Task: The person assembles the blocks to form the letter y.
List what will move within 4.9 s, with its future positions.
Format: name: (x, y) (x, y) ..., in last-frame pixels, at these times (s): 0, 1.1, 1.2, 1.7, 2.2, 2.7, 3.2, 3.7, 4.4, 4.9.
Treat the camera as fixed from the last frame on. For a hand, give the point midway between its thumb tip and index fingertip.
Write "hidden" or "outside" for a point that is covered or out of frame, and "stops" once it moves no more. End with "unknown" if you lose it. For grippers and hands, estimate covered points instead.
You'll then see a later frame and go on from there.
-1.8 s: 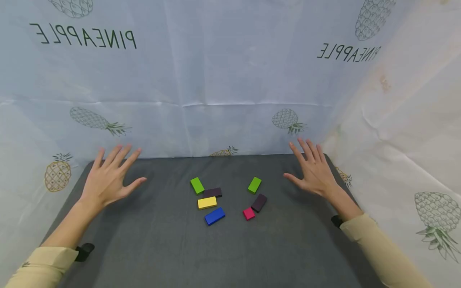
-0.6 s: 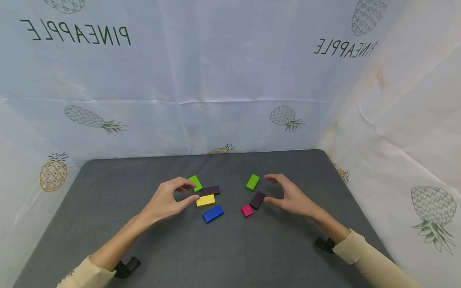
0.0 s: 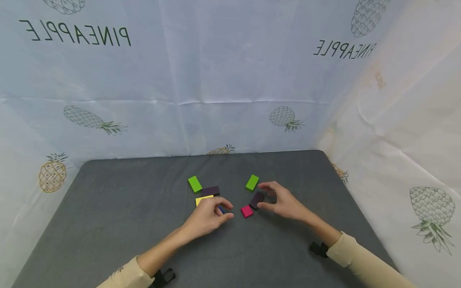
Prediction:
left hand: (232, 216) (247, 217) stops

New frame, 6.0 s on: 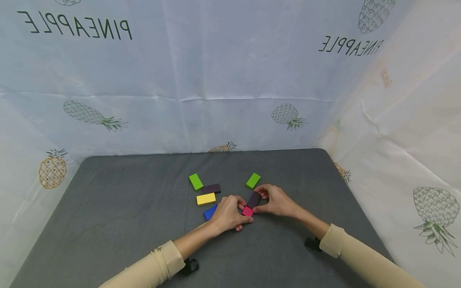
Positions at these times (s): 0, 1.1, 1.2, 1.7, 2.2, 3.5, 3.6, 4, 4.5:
right hand: (254, 202) (254, 203) (254, 203) (254, 202) (255, 196) (253, 180) (252, 180) (252, 181) (256, 179)

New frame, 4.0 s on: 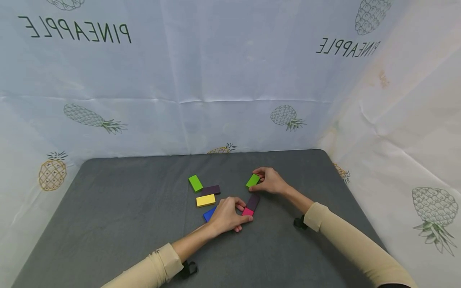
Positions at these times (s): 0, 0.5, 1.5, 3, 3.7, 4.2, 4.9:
left hand: (250, 216) (250, 216) (251, 215) (250, 216) (250, 216) (247, 213) (221, 193)
right hand: (252, 182) (256, 180) (259, 187) (259, 188) (259, 187) (259, 186) (250, 199)

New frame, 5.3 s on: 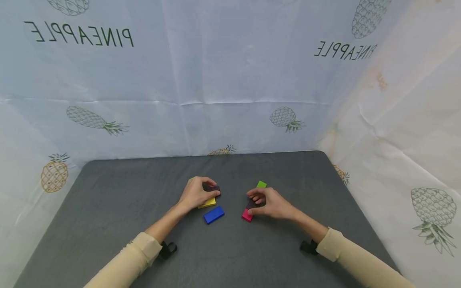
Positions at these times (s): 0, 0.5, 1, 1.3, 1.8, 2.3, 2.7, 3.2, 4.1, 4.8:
dark purple rectangular block: (212, 190) (213, 190) (215, 190) (219, 190) (232, 203) (237, 209) stops
left hand: (217, 192) (218, 193) (219, 193) (225, 193) (238, 206) (242, 214) stops

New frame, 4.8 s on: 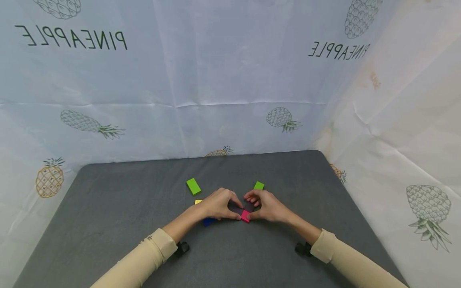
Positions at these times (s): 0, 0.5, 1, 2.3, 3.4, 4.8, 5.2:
yellow rectangular block: (198, 202) (198, 202) (198, 202) (203, 204) (215, 200) stops
left hand: (242, 216) (242, 216) (242, 215) (204, 208) (214, 202) (218, 203) (218, 203)

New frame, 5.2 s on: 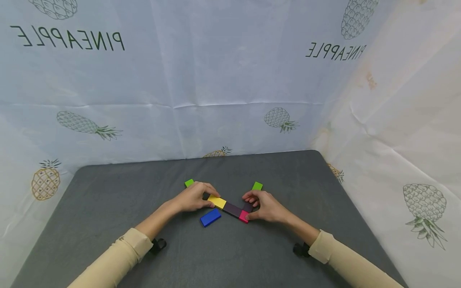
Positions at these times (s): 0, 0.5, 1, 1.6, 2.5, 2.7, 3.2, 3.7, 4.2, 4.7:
green rectangular block: (189, 183) (189, 183) (189, 183) (192, 186) (191, 187) (197, 192) (213, 210) (225, 224) (232, 229) (235, 231)
left hand: (216, 204) (216, 204) (217, 202) (196, 189) (188, 191) (194, 197) (211, 213) (223, 227) (231, 233) (234, 234)

